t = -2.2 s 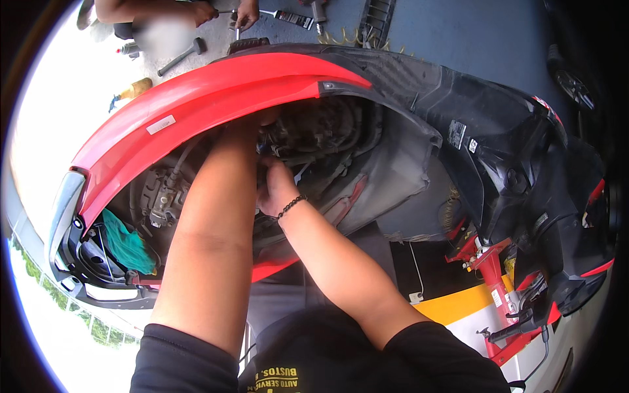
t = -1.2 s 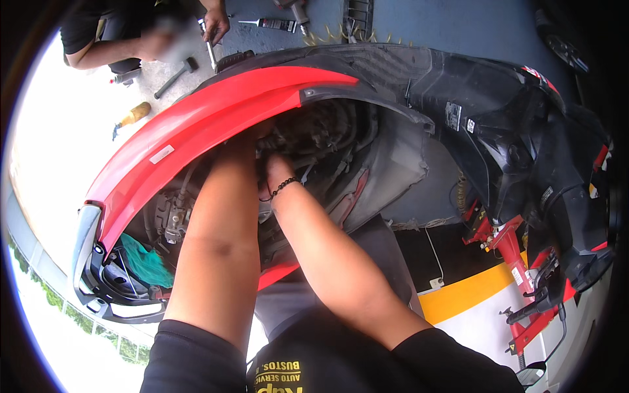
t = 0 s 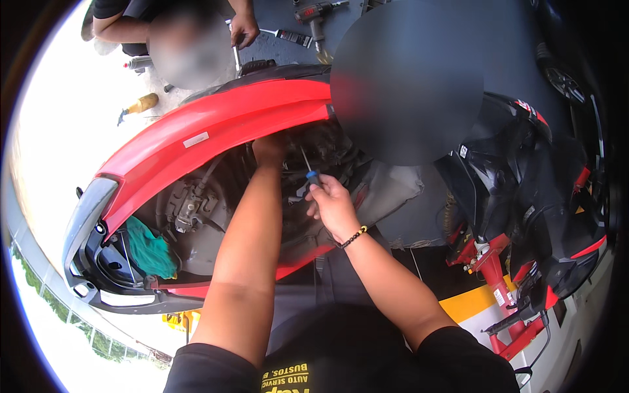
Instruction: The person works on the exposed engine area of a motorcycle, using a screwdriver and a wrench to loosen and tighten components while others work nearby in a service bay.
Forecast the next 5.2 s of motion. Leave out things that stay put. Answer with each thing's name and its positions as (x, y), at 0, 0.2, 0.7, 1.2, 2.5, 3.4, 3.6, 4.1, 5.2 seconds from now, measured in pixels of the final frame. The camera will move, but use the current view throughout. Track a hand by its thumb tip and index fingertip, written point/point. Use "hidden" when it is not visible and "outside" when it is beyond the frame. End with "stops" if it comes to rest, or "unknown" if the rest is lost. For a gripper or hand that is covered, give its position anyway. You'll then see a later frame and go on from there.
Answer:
slim screwdriver with black and blue handle: (313, 179) (327, 210) (124, 240) stops
large screwdriver with thick black and blue handle: hidden hidden hidden hidden hidden (553, 223) (553, 223) hidden (460, 336)
left hand: (279, 124)/(275, 117) (305, 166)/(313, 163) (340, 201)/(338, 194) (341, 233)/(336, 224) (480, 323)/(491, 316) (521, 280)/(526, 275) (515, 253)/(516, 247) (496, 236)/(493, 228) (435, 325)/(436, 320)
right hand: (311, 185)/(311, 180) (331, 223)/(330, 202) (152, 261)/(140, 251) (227, 265)/(213, 260) (484, 312)/(497, 301) (538, 223)/(538, 222) (544, 214)/(543, 212) (542, 197)/(543, 194) (455, 311)/(461, 309)

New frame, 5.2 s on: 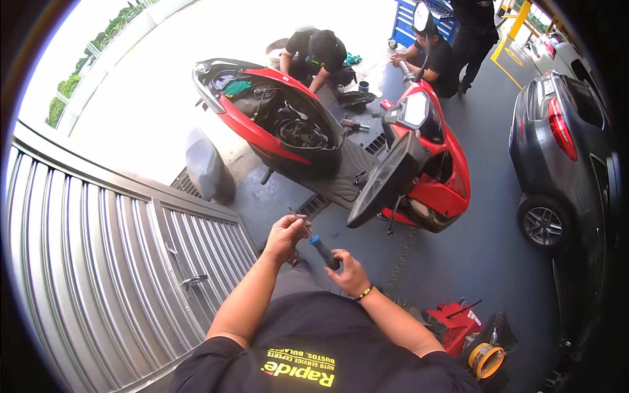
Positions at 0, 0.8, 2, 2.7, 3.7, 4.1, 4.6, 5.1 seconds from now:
large screwdriver with thick black and blue handle: (320, 248) hidden (302, 118) (289, 120) (291, 120) (291, 111) (285, 110) (286, 108)
left hand: (299, 220)/(303, 218) (224, 153)/(221, 144) (294, 134)/(295, 131) (294, 135)/(291, 129) (299, 136)/(293, 132) stops
right hand: (328, 267)/(336, 254) (234, 168)/(235, 154) (298, 122)/(302, 117) (286, 127)/(291, 122) (288, 124)/(294, 121) (286, 114)/(290, 114) (276, 120)/(281, 119) (277, 118)/(282, 118)

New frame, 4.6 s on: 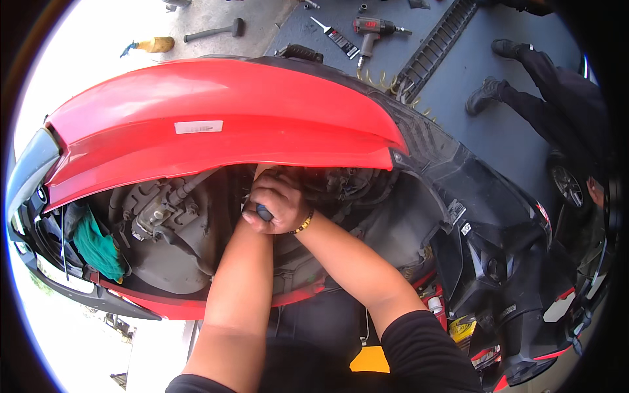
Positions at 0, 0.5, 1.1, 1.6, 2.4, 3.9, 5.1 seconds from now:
large screwdriver with thick black and blue handle: (263, 211) (264, 207) (273, 214) (282, 200) (357, 288) (161, 210) (137, 280)
ratchet with blue and grey grip: hidden (537, 209) (537, 209) (537, 209) (537, 209) (420, 257) (449, 302)
small chrome socket: hidden hidden hidden hidden hidden (526, 219) (503, 260)
left hand: (292, 159)/(275, 144) (291, 156)/(274, 141) (294, 153)/(277, 138) (293, 151)/(275, 136) (312, 302)/(329, 275) (135, 260)/(127, 247) (220, 316)/(235, 315)
right hand: (245, 213)/(255, 198) (248, 213)/(256, 196) (260, 210)/(264, 196) (263, 202)/(268, 191) (461, 290)/(455, 250) (481, 263)/(478, 230) (521, 285)/(522, 235)

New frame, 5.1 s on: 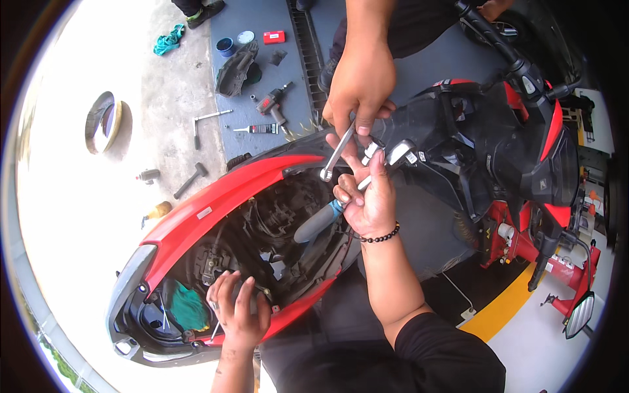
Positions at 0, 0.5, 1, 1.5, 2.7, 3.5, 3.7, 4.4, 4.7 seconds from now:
large screwdriver with thick black and blue handle: (218, 319) (229, 301) stops
ratchet with blue and grey grip: (344, 201) (371, 193) (448, 215) (359, 180) (359, 168) hidden hidden hidden hidden
small chrome socket: (371, 151) (375, 157) (430, 203) hidden hidden hidden hidden hidden hidden
silver combination wrench: (340, 147) (341, 118) (349, 162) (362, 234) (349, 212) (290, 207) (267, 214) stops
left hand: (256, 294)/(250, 274) (344, 129)/(319, 124) (343, 200)/(331, 208) (362, 252)/(354, 251) (357, 238)/(348, 237) (299, 228)/(301, 224) (274, 232)/(276, 236) (289, 216)/(273, 232) (287, 218)/(277, 228)
right hand: (386, 148)/(357, 131) (386, 162)/(361, 147) (433, 205)/(426, 191) (364, 182)/(367, 181) (372, 180)/(375, 177) (303, 207)/(298, 205) (277, 206)/(272, 207) (281, 215)/(279, 203) (280, 219)/(280, 204)

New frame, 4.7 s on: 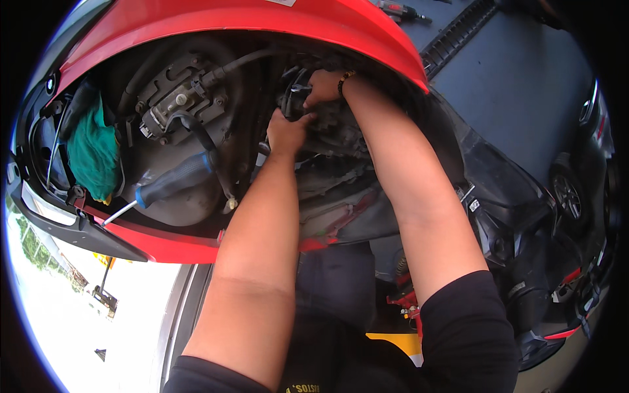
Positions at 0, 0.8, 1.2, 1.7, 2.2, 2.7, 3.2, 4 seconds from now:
silver combination wrench: (302, 88) (304, 83) (303, 81) (304, 84) (303, 82) (309, 83) (315, 82) (440, 217)
left hand: (315, 116)/(290, 114) (304, 96)/(289, 109) (299, 95)/(285, 107) (295, 94)/(281, 107) (292, 96)/(281, 107) (295, 98)/(282, 111) (293, 102)/(266, 101) (286, 117)/(290, 99)
right hand: (304, 109)/(316, 93) (308, 101)/(318, 93) (305, 99)/(315, 92) (304, 100)/(315, 92) (302, 99)/(314, 91) (305, 103)/(314, 92) (315, 90)/(321, 87) (442, 203)/(435, 209)

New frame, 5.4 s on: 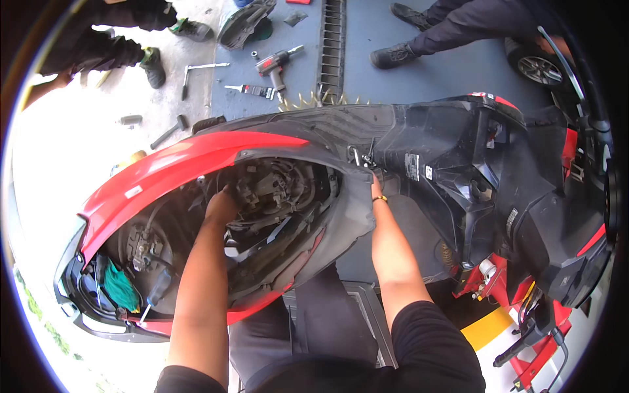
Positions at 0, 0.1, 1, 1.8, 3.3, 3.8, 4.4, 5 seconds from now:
silver combination wrench: hidden hidden (365, 161) (233, 197) (227, 198) (230, 198) stops
left hand: (241, 203)/(235, 189) (230, 209)/(223, 196) (234, 205)/(228, 193) (223, 206)/(218, 227) (227, 201)/(228, 203) (232, 204)/(232, 207) (230, 207)/(232, 213) (230, 201)/(231, 215)
right hand: (356, 173)/(359, 171) (342, 175)/(346, 172) (369, 170)/(368, 162) (237, 195)/(228, 172) (244, 207)/(241, 191) (246, 207)/(241, 190) (243, 207)/(237, 190) (235, 203)/(231, 188)

